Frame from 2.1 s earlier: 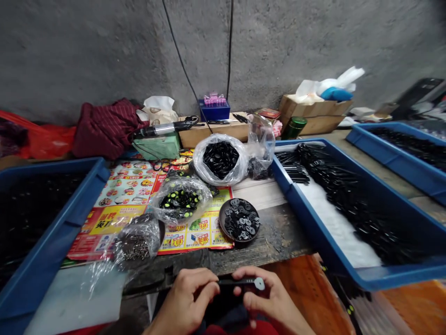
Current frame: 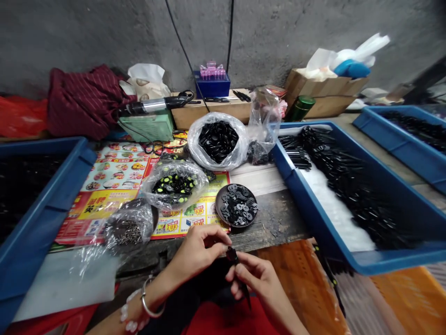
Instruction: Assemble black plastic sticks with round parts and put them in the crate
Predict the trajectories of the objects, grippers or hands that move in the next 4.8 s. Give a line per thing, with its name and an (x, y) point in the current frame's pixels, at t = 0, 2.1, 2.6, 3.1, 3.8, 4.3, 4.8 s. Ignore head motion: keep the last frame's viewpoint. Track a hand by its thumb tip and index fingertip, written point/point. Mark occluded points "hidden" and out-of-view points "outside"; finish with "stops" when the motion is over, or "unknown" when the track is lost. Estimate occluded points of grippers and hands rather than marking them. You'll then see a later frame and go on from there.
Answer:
black plastic stick: (238, 271) hidden hidden (209, 288) (223, 276) (229, 271) (230, 277)
black plastic stick: hidden hidden hidden (82, 248) (164, 230) (208, 265) (214, 279)
left hand: (224, 248)/(231, 249) outside unknown

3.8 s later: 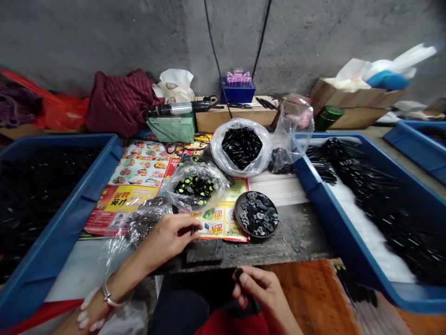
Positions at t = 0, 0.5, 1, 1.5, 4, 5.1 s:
black plastic stick: (187, 230) (228, 272) (233, 287) (230, 290) (232, 222) (232, 278)
left hand: (200, 231)/(203, 231) (226, 294)/(225, 299) (235, 306)/(234, 313) (232, 287)/(238, 290) (234, 228)/(248, 220) (246, 268)/(238, 274)
right hand: (239, 273)/(232, 283) (247, 269)/(236, 267) (248, 274)/(235, 277) (241, 290)/(229, 300) unknown

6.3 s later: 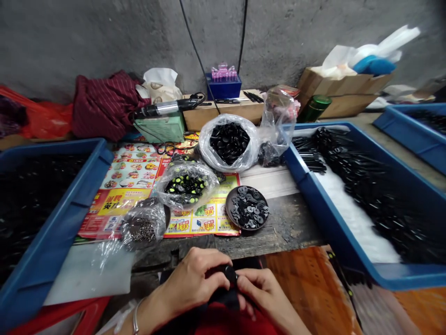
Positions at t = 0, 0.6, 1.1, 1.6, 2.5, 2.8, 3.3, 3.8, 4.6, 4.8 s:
black plastic stick: (233, 280) (226, 284) (217, 289) (220, 282) (223, 276) (224, 276) (222, 278) (224, 278) stops
black plastic stick: (222, 274) (213, 275) (211, 280) (217, 276) (217, 266) (219, 270) (219, 274) (221, 274) (222, 272) (223, 270)
left hand: (224, 278)/(232, 276) (213, 280)/(225, 270) (142, 235)/(148, 228) (138, 229)/(141, 228) (212, 281)/(210, 281) (215, 277)/(212, 279) (213, 278)/(216, 278) (215, 280)/(219, 280) (212, 273)/(220, 279) (216, 274)/(223, 279)
right hand: (235, 276)/(228, 297) (230, 283)/(227, 304) (217, 289)/(222, 310) (219, 282)/(217, 297) (224, 279)/(217, 283) (226, 286)/(217, 274) (228, 287)/(216, 275) (228, 288)/(217, 269) (230, 286)/(219, 270) (230, 285)/(218, 271)

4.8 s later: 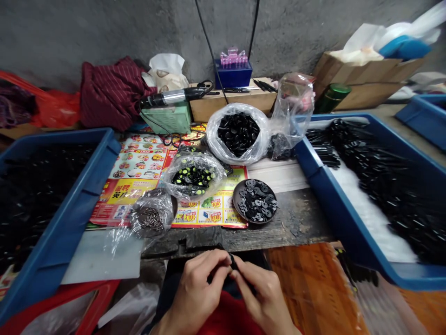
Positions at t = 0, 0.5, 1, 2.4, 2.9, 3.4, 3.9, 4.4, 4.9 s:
black plastic stick: (232, 265) (231, 267) (231, 273) (233, 268) (231, 279) (232, 292) (232, 283) stops
black plastic stick: (230, 261) (228, 262) (225, 268) (230, 264) (224, 272) (220, 286) (218, 275) (220, 280) (220, 281)
left hand: (223, 264)/(229, 269) (221, 259)/(226, 260) (218, 256)/(227, 261) (222, 267)/(227, 272) (228, 278)/(230, 269) (224, 288)/(233, 285) (223, 281)/(233, 274) (226, 288)/(237, 282) (222, 287)/(231, 287)
right hand: (237, 275)/(225, 261) (232, 271)/(222, 271) (233, 275)/(224, 288) (238, 277)/(226, 262) (232, 284)/(223, 299) (231, 294)/(231, 314) (233, 284)/(228, 299) (229, 280)/(236, 304) (226, 282)/(234, 307)

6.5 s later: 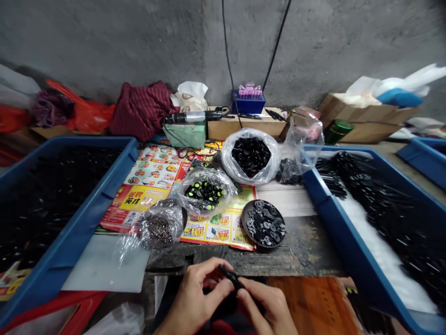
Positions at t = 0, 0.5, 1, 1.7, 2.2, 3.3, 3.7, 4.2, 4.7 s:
black plastic stick: (235, 281) (195, 260) (191, 256) (199, 252) (206, 239) (229, 257) (237, 264) stops
black plastic stick: (227, 274) (197, 253) (197, 250) (204, 245) (209, 231) (234, 249) (242, 257) stops
round black and green cap: hidden hidden hidden hidden (220, 234) (242, 266) stops
left hand: (230, 283)/(234, 276) (189, 255)/(199, 250) (195, 263)/(192, 249) (199, 258)/(199, 246) (206, 244)/(203, 231) (230, 262)/(230, 253) (235, 272)/(238, 264) (237, 273)/(239, 268) (238, 275)/(240, 271)
right hand: (237, 292)/(227, 305) (232, 268)/(224, 263) (215, 193)/(212, 197) (219, 198)/(213, 201) (225, 232)/(221, 235) (243, 268)/(237, 261) (241, 270)/(237, 259) (241, 273)/(240, 263) (243, 275)/(242, 267)

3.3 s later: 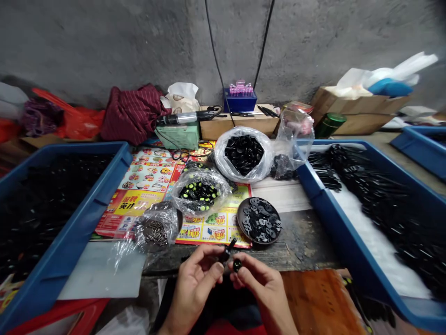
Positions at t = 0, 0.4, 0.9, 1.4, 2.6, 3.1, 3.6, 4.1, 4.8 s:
black plastic stick: (224, 258) (232, 264) (233, 265) (234, 266) (235, 271) (234, 270) (236, 271) stops
black plastic stick: (229, 249) (237, 256) (238, 257) (239, 258) (240, 263) (240, 261) (240, 262) stops
left hand: (225, 263)/(225, 254) (229, 272)/(233, 264) (231, 273)/(235, 268) (233, 275)/(235, 271) (231, 278)/(236, 271) (232, 276)/(235, 269) (233, 277)/(236, 270) (233, 279)/(237, 272) (235, 279)/(238, 277)
right hand: (238, 268)/(233, 261) (237, 270)/(233, 259) (237, 272)/(236, 262) (239, 274)/(237, 266) (242, 264)/(237, 267) (238, 271)/(237, 268) (242, 267)/(238, 271) (235, 277)/(239, 272) (235, 280)/(237, 278)

